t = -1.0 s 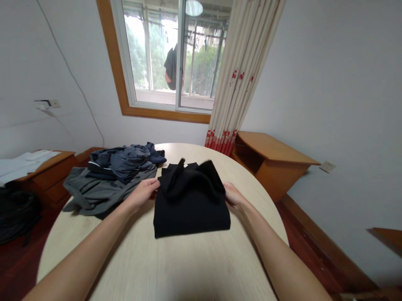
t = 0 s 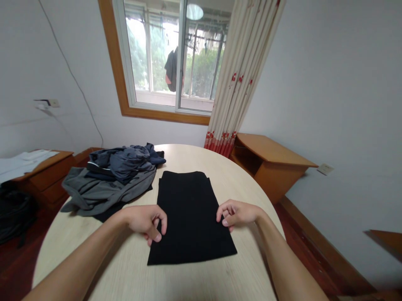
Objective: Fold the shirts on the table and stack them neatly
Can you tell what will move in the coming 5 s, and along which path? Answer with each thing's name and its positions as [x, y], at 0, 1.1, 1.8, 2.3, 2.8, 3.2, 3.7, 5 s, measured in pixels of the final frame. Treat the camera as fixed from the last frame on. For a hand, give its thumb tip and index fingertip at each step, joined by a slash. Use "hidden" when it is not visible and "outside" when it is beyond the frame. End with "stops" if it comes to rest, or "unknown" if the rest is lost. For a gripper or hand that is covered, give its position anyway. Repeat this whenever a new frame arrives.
black shirt: [189, 216] [189, 220] [188, 215] [188, 215] [189, 206] [188, 192] [188, 193] [188, 196]
left hand: [159, 250]/[161, 240] [165, 183]/[165, 179] [163, 184]/[162, 174] [163, 190]/[161, 181] [167, 200]/[169, 190] [166, 193]/[163, 189] [163, 216]/[164, 207] [170, 199]/[168, 190]
right hand: [224, 226]/[220, 223] [207, 187]/[206, 181] [204, 186]/[205, 173] [204, 189]/[207, 179] [206, 198]/[207, 189] [209, 188]/[210, 182] [213, 213]/[213, 208] [209, 194]/[209, 187]

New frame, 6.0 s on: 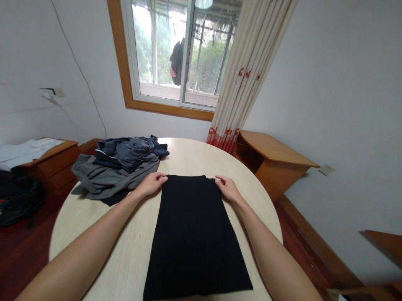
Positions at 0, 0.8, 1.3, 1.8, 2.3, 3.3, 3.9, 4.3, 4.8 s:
black shirt: [195, 230] [194, 230] [195, 228] [194, 226] [194, 223] [192, 182] [193, 190] [194, 184] [193, 186]
left hand: [170, 178]/[168, 179] [171, 178]/[166, 172] [172, 180]/[173, 171] [186, 196]/[184, 182] [180, 194]/[174, 179] [200, 212]/[199, 196] [161, 200]/[174, 188] [165, 195]/[177, 190] [170, 177]/[170, 175]
right hand: [215, 180]/[213, 178] [214, 178]/[216, 177] [214, 177]/[215, 172] [195, 193]/[196, 180] [214, 186]/[218, 181] [191, 191]/[191, 182] [222, 202]/[213, 184] [218, 193]/[214, 193] [219, 182]/[218, 184]

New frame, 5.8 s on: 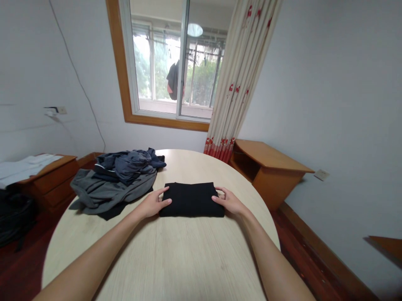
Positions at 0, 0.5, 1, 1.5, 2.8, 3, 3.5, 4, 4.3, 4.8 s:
black shirt: [191, 200] [192, 207] [191, 205] [191, 203] [188, 192] [194, 189] [235, 177] stops
left hand: [172, 200]/[169, 189] [172, 203]/[162, 186] [171, 196]/[171, 189] [188, 201]/[188, 192] [163, 198]/[165, 185] [162, 200]/[164, 188] [164, 202]/[166, 194] [164, 202]/[166, 194] [164, 191]/[163, 196] [133, 175]/[132, 168]
right hand: [211, 198]/[213, 190] [211, 197]/[214, 189] [215, 192]/[216, 188] [195, 197]/[194, 189] [192, 212]/[190, 195] [199, 205]/[197, 191] [226, 179]/[234, 175] [211, 187]/[217, 182] [204, 193]/[208, 187] [206, 198]/[208, 189]

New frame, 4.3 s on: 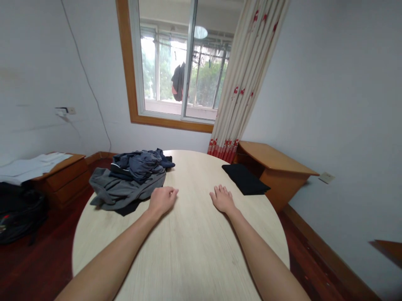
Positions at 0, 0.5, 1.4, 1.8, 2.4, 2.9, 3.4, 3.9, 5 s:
blue-gray polo shirt: [141, 164] [141, 163] [175, 192] [187, 190] [184, 222] [195, 218] [204, 214] [204, 216] [202, 222]
left hand: [175, 190]/[174, 194] [147, 174]/[145, 167] [183, 195]/[182, 180] [176, 195]/[178, 188] [165, 180]/[167, 174] [161, 181]/[166, 174] [154, 179]/[161, 176] [180, 201]/[183, 198] [172, 189]/[177, 184]
right hand: [212, 192]/[216, 187] [214, 197]/[215, 189] [206, 190]/[204, 195] [233, 175]/[229, 179] [205, 196]/[203, 191] [219, 192]/[215, 189] [235, 185]/[233, 182] [222, 191]/[219, 191] [220, 194]/[215, 192]

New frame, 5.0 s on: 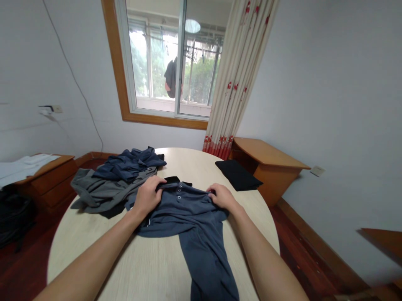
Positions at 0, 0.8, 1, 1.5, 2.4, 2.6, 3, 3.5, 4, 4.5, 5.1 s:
blue-gray polo shirt: [193, 222] [197, 223] [197, 223] [197, 218] [197, 216] [198, 216] [203, 190] [205, 191] [198, 192] [197, 191] [195, 187]
left hand: [161, 188]/[167, 183] [172, 193]/[167, 192] [171, 199]/[170, 193] [166, 190]/[170, 182] [154, 175]/[152, 175] [150, 168]/[148, 167] [168, 143]/[161, 128] [192, 217]/[198, 205] [173, 221]/[176, 215] [162, 190]/[161, 192] [158, 197]/[163, 193]
right hand: [212, 192]/[207, 190] [214, 190]/[213, 186] [215, 193]/[212, 184] [229, 179]/[225, 176] [233, 172]/[231, 172] [242, 170]/[241, 168] [218, 153]/[225, 142] [223, 187]/[219, 188] [215, 212]/[216, 201] [230, 202]/[224, 198] [220, 194]/[214, 190]

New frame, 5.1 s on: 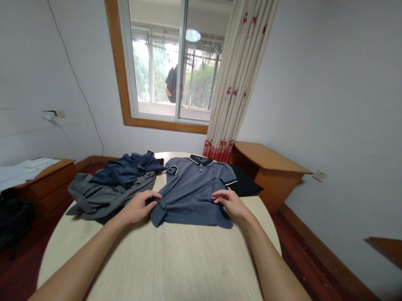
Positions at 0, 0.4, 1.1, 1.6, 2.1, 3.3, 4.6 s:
blue-gray polo shirt: [193, 193] [194, 193] [193, 183] [194, 185] [195, 217] [189, 216] [194, 223]
left hand: [155, 203]/[161, 199] [147, 216]/[164, 207] [154, 193]/[155, 193] [149, 190]/[148, 191] [110, 221]/[126, 231] [175, 214]/[174, 201] [157, 279]/[165, 241]
right hand: [220, 200]/[213, 196] [217, 226]/[207, 202] [220, 192]/[218, 187] [249, 177]/[245, 181] [299, 183]/[285, 182] [207, 198]/[207, 191] [236, 222]/[234, 212]

